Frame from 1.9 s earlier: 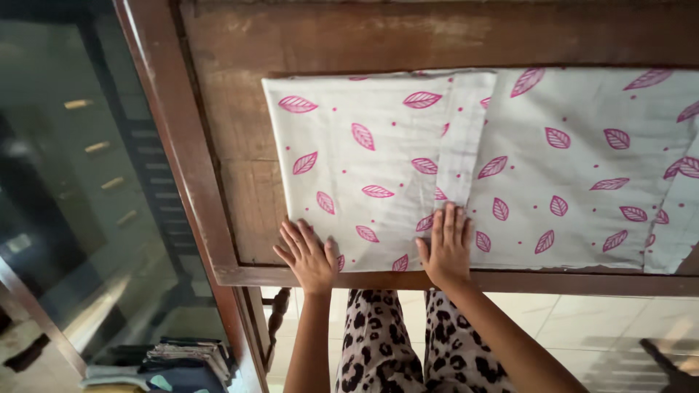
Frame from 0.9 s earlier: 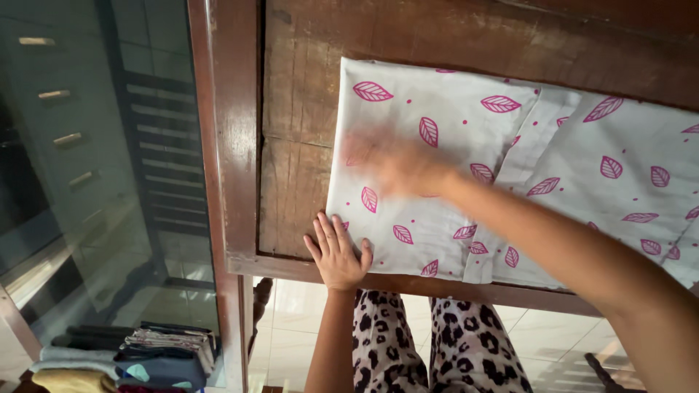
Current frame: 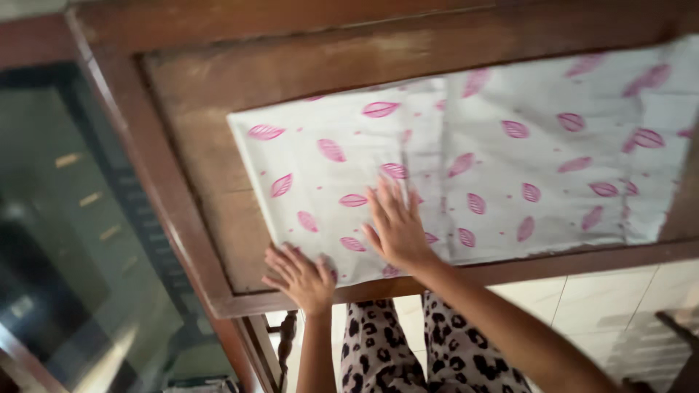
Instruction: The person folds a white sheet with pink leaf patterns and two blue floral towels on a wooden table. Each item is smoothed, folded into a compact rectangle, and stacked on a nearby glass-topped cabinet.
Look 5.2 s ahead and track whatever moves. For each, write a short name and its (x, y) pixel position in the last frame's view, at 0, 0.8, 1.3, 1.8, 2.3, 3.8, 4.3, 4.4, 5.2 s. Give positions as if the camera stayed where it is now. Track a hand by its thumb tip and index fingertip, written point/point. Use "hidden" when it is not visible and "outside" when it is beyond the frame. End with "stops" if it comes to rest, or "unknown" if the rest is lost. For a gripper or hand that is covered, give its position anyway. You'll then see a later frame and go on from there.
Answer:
white sheet with pink leaf pattern: (459, 164) (477, 167) (516, 164) (548, 151) (543, 168) (414, 180) (406, 177) (406, 177) (409, 139)
left hand: (316, 256)/(279, 245) (429, 115)/(428, 64) (645, 65)/(678, 18) outside outside (304, 126)/(288, 107) (335, 222)/(305, 203) (332, 199)/(299, 181) (382, 201)/(363, 172)
right hand: (363, 226)/(370, 188) (498, 274)/(510, 263) (598, 226)/(599, 236) (644, 242)/(640, 239) (591, 309)/(602, 295) (345, 296)/(341, 284) (547, 191)/(544, 181) (550, 146)/(542, 138) (412, 203)/(417, 183)

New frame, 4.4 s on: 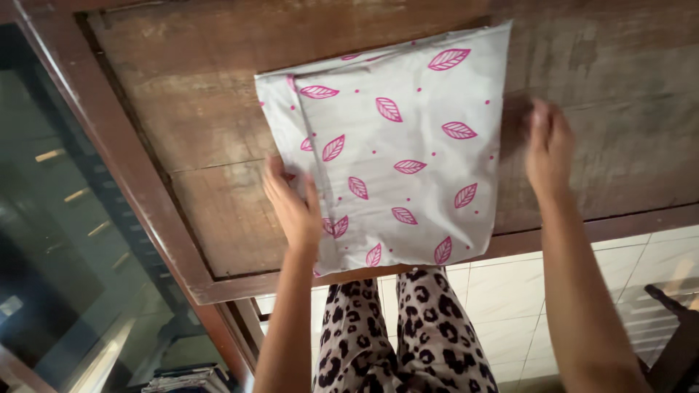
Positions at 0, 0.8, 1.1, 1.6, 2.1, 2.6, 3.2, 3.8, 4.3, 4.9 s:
white sheet with pink leaf pattern: (388, 151) (390, 110) (379, 115) (372, 113) (371, 119) (374, 121) (387, 121) (396, 122) stops
left hand: (309, 177)/(272, 158) (363, 177)/(341, 147) (343, 200)/(323, 175) (344, 198)/(323, 172) (340, 200)/(318, 174) (358, 206)/(337, 181) (326, 164)/(300, 134) (332, 126)/(299, 94) (337, 67)/(315, 31) (275, 47)/outside
right hand: (539, 110)/(531, 103) (395, 178)/(400, 156) (395, 224)/(405, 187) (459, 222)/(488, 199) (479, 220)/(483, 192) (379, 213)/(383, 181) (413, 160)/(429, 128) (490, 68)/(538, 27) (388, 79)/(398, 33) (471, 30)/outside

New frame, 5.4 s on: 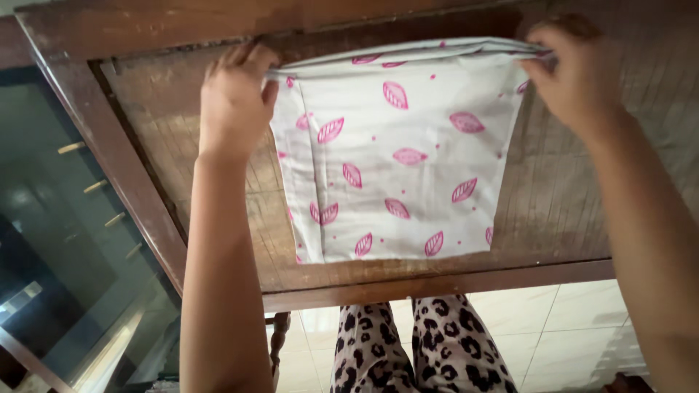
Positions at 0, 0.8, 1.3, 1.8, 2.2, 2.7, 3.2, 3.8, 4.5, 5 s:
white sheet with pink leaf pattern: (399, 153) (399, 198) (394, 207) (395, 210) (396, 206) (391, 210) (391, 208) (390, 207) (390, 212) (397, 212)
left hand: (272, 82)/(271, 64) (298, 242)/(301, 236) (309, 250)/(302, 245) (303, 261)/(284, 252) (351, 213)/(335, 188) (320, 205)/(281, 191) (342, 190)/(324, 163) (374, 233)/(349, 204) (294, 207)/(257, 191) (280, 202)/(283, 191)
right hand: (525, 64)/(536, 49) (503, 233)/(505, 229) (477, 247)/(479, 245) (483, 240)/(503, 227) (359, 234)/(360, 204) (461, 210)/(503, 191) (379, 189)/(390, 152) (408, 221)/(434, 194) (483, 211)/(516, 184) (507, 181)/(503, 172)

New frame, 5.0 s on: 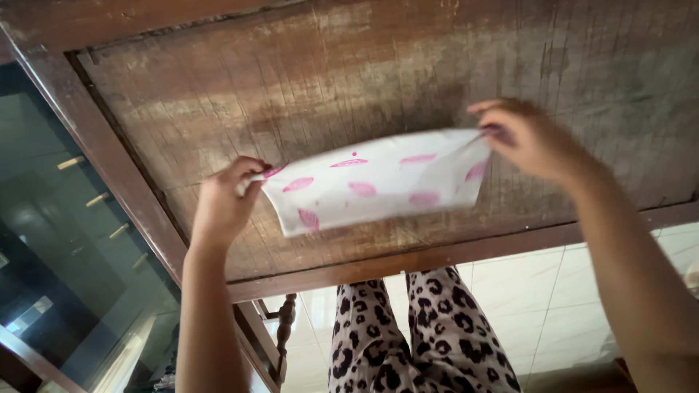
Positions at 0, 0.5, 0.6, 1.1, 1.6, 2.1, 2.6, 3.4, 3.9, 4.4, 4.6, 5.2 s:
white sheet with pink leaf pattern: (377, 180) (393, 156) (389, 158) (390, 155) (381, 158) (386, 162) (387, 163) (357, 172) (349, 175) stops
left hand: (262, 178)/(264, 168) (305, 227)/(304, 223) (307, 232)/(311, 223) (358, 160)/(338, 131) (334, 162)/(308, 140) (462, 157)/(435, 120) (430, 151)/(414, 113) (402, 212)/(408, 203) (330, 227)/(326, 223) (326, 220)/(321, 217) (317, 222)/(311, 220) (324, 209)/(306, 198)
right hand: (483, 141)/(478, 133) (492, 187)/(489, 184) (483, 196)/(479, 194) (379, 170)/(373, 136) (463, 103)/(490, 62) (486, 153)/(494, 141) (470, 180)/(468, 157) (397, 140)/(391, 116) (405, 215)/(410, 196) (377, 190)/(387, 176) (383, 210)/(381, 185) (374, 181)/(383, 173)

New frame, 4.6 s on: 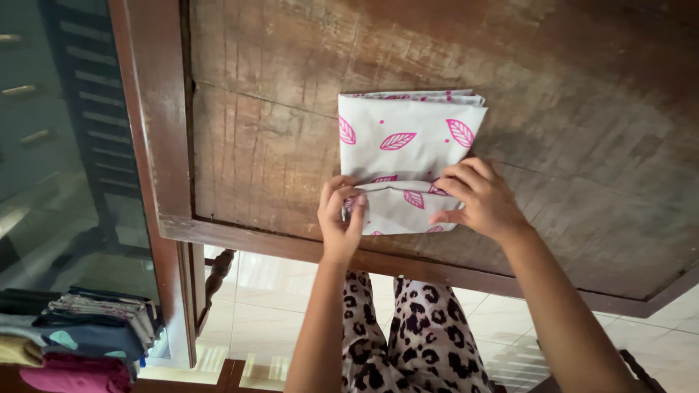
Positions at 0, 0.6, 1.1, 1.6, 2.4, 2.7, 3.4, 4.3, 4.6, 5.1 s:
white sheet with pink leaf pattern: (406, 162) (408, 162) (407, 159) (403, 161) (407, 168) (410, 169) (423, 205) (401, 208) (399, 200) (400, 208)
left hand: (361, 196)/(356, 192) (371, 185)/(361, 166) (390, 203)/(391, 168) (357, 186)/(324, 145) (362, 183)/(370, 163) (366, 184)/(373, 154) (372, 208)/(390, 192) (349, 226)/(387, 231) (388, 242)/(397, 212) (380, 218)/(383, 187)
right hand: (432, 212)/(442, 187) (433, 179)/(445, 175) (379, 215)/(390, 178) (427, 183)/(448, 165) (440, 184)/(453, 152) (442, 187)/(448, 152) (454, 213)/(451, 185) (453, 226)/(416, 239) (428, 258)/(413, 225) (364, 233)/(366, 202)

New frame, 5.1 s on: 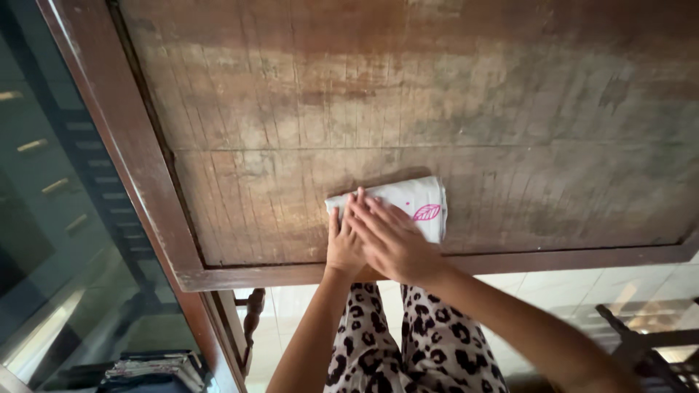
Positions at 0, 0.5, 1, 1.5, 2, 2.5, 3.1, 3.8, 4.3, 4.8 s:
white sheet with pink leaf pattern: (391, 213) (388, 208) (403, 219) (395, 194) (400, 198) (401, 204) (402, 232) (380, 343) outside outside
left hand: (379, 226)/(373, 197) (375, 228)/(366, 196) (356, 243)/(361, 218) (354, 245)/(368, 216) (389, 207)/(379, 176) (360, 250)/(348, 230) (397, 259)/(378, 232) outside/(345, 371) outside outside
right hand: (360, 246)/(353, 217) (408, 207)/(412, 176) (442, 232)/(434, 208) (440, 230)/(420, 206) (371, 214)/(374, 175) (422, 204)/(447, 183) (433, 236)/(425, 232) (428, 332)/(408, 294) outside outside

